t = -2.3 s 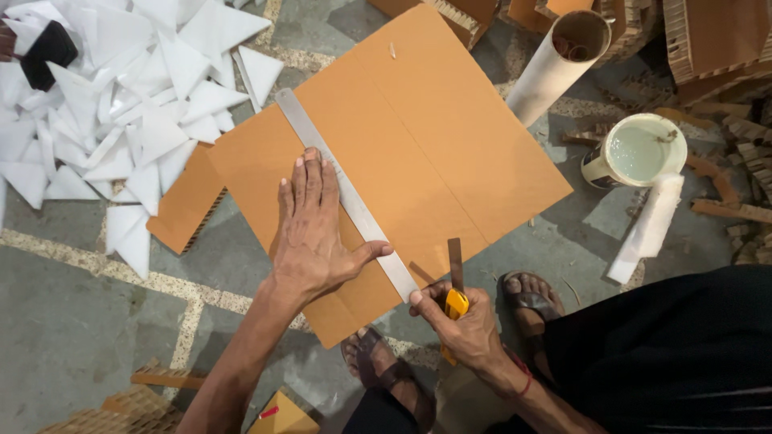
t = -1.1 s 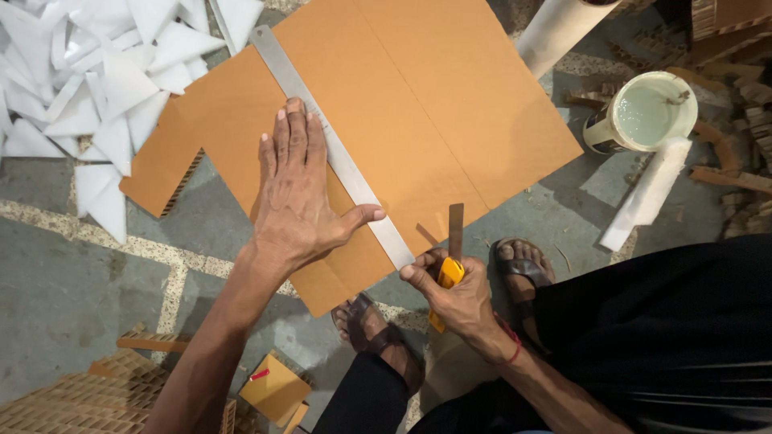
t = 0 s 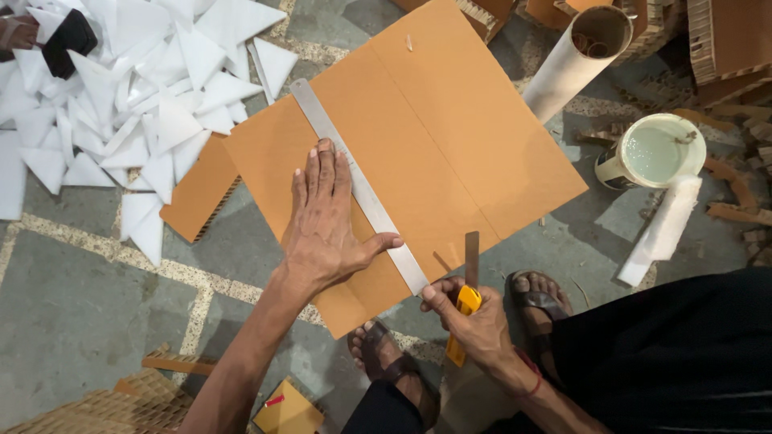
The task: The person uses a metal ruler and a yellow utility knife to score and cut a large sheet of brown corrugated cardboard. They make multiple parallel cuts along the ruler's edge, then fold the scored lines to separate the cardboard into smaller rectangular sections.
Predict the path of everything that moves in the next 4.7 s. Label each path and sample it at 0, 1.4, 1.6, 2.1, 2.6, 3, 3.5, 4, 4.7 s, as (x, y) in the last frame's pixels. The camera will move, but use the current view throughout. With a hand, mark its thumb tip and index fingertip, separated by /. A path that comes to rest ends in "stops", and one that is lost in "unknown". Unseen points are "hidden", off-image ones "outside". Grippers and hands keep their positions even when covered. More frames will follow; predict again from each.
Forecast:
yellow utility knife: (467, 304) (469, 300) (468, 302) (470, 301) (627, 335) (673, 104) outside (452, 72) (353, 131)
right hand: (429, 291)/(430, 302) (432, 288)/(434, 295) (431, 290)/(431, 296) (433, 289)/(434, 295) (597, 368)/(591, 279) (658, 162)/(627, 96) (513, 18)/outside (463, 78)/(454, 71) (326, 126)/(320, 94)

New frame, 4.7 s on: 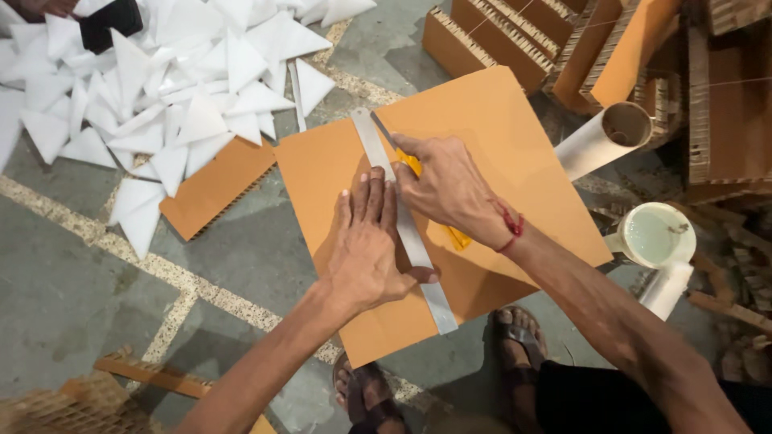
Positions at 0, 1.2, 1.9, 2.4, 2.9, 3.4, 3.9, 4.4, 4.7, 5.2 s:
yellow utility knife: (420, 176) (443, 215) (445, 221) (445, 220) (446, 222) (449, 220) (427, 172) (434, 176) stops
right hand: (399, 167)/(396, 138) (447, 202)/(422, 190) (449, 219)/(428, 185) (451, 222)/(431, 183) (451, 232)/(430, 185) (450, 226)/(429, 184) (418, 170)/(417, 139) (429, 167)/(411, 158) (429, 168)/(408, 165) (421, 180)/(408, 157)

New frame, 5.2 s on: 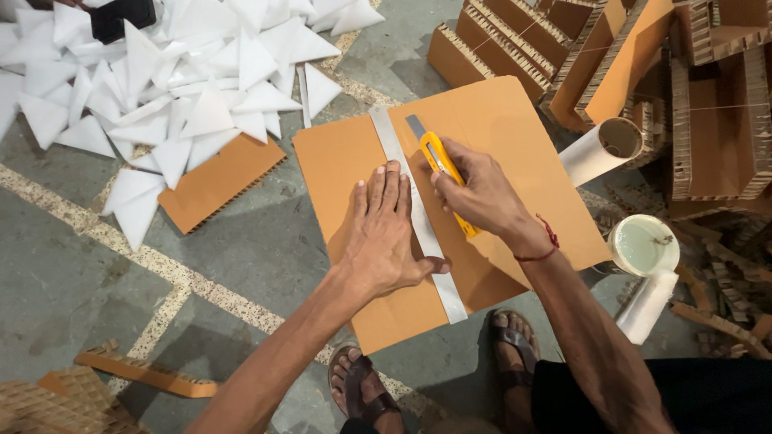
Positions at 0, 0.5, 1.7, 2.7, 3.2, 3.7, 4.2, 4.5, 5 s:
yellow utility knife: (444, 171) (446, 169) (450, 158) (429, 146) stops
left hand: (448, 269)/(397, 176) (449, 269)/(398, 176) (448, 268)/(397, 173) (372, 94)/(353, 89) (371, 104)/(361, 109) (372, 101)/(365, 104) (374, 100)/(372, 98) (372, 102)/(369, 99) (370, 107)/(368, 103)
right hand: (434, 174)/(421, 153) (438, 168)/(425, 147) (428, 159)/(437, 147) (402, 159)/(418, 150) (400, 160)/(414, 149) (400, 162)/(412, 155) (403, 162)/(412, 154) (402, 162)/(413, 152) (402, 164)/(416, 158)

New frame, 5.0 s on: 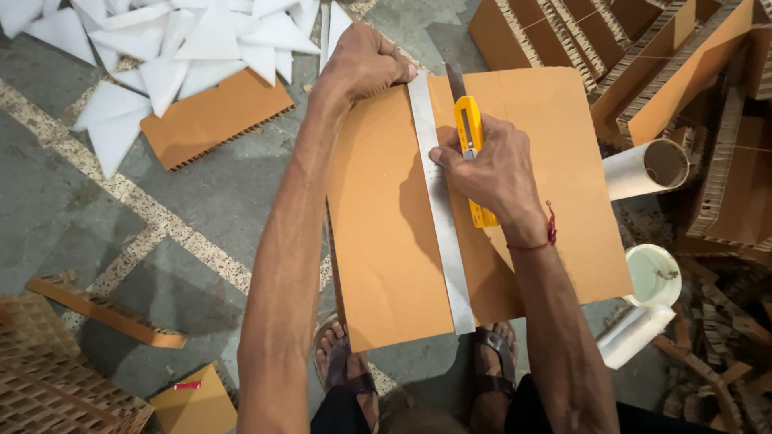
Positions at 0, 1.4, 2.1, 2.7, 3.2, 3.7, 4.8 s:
metal ruler: (440, 204) (432, 197) (426, 188) (440, 196) stops
yellow utility knife: (470, 142) (461, 143) (522, 318) (504, 327) (507, 328) (508, 328) (533, 345)
left hand: (409, 75)/(407, 70) (409, 105)/(393, 104) (415, 150)/(400, 126) (445, 157)/(415, 138) (443, 159)/(412, 143) (443, 159)/(417, 142) (443, 205)/(437, 97)
right hand: (436, 153)/(453, 149) (432, 143)/(448, 135) (485, 311)/(486, 315) (471, 314)/(464, 322) (472, 317)/(466, 324) (471, 318)/(466, 327) (493, 321)/(488, 332)

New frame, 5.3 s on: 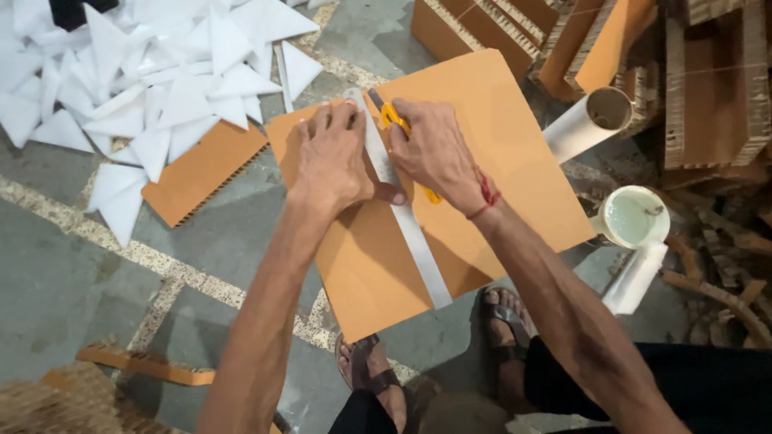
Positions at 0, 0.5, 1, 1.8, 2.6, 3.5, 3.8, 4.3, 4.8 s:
metal ruler: (398, 201) (398, 200) (394, 197) stops
yellow utility knife: (402, 135) (389, 127) (375, 113) (388, 144) (422, 218) (481, 329) (498, 354) (440, 262) (449, 284)
left hand: (399, 205)/(358, 117) (397, 205)/(356, 119) (392, 200)/(361, 136) (393, 201)/(352, 115) stops
right hand: (398, 125)/(399, 120) (380, 114)/(382, 115) (372, 100)/(383, 105) (382, 135)/(381, 131) (416, 216)/(414, 194) (477, 345)/(475, 309) (484, 358)/(481, 316) (438, 269)/(438, 242) (449, 297)/(447, 268)

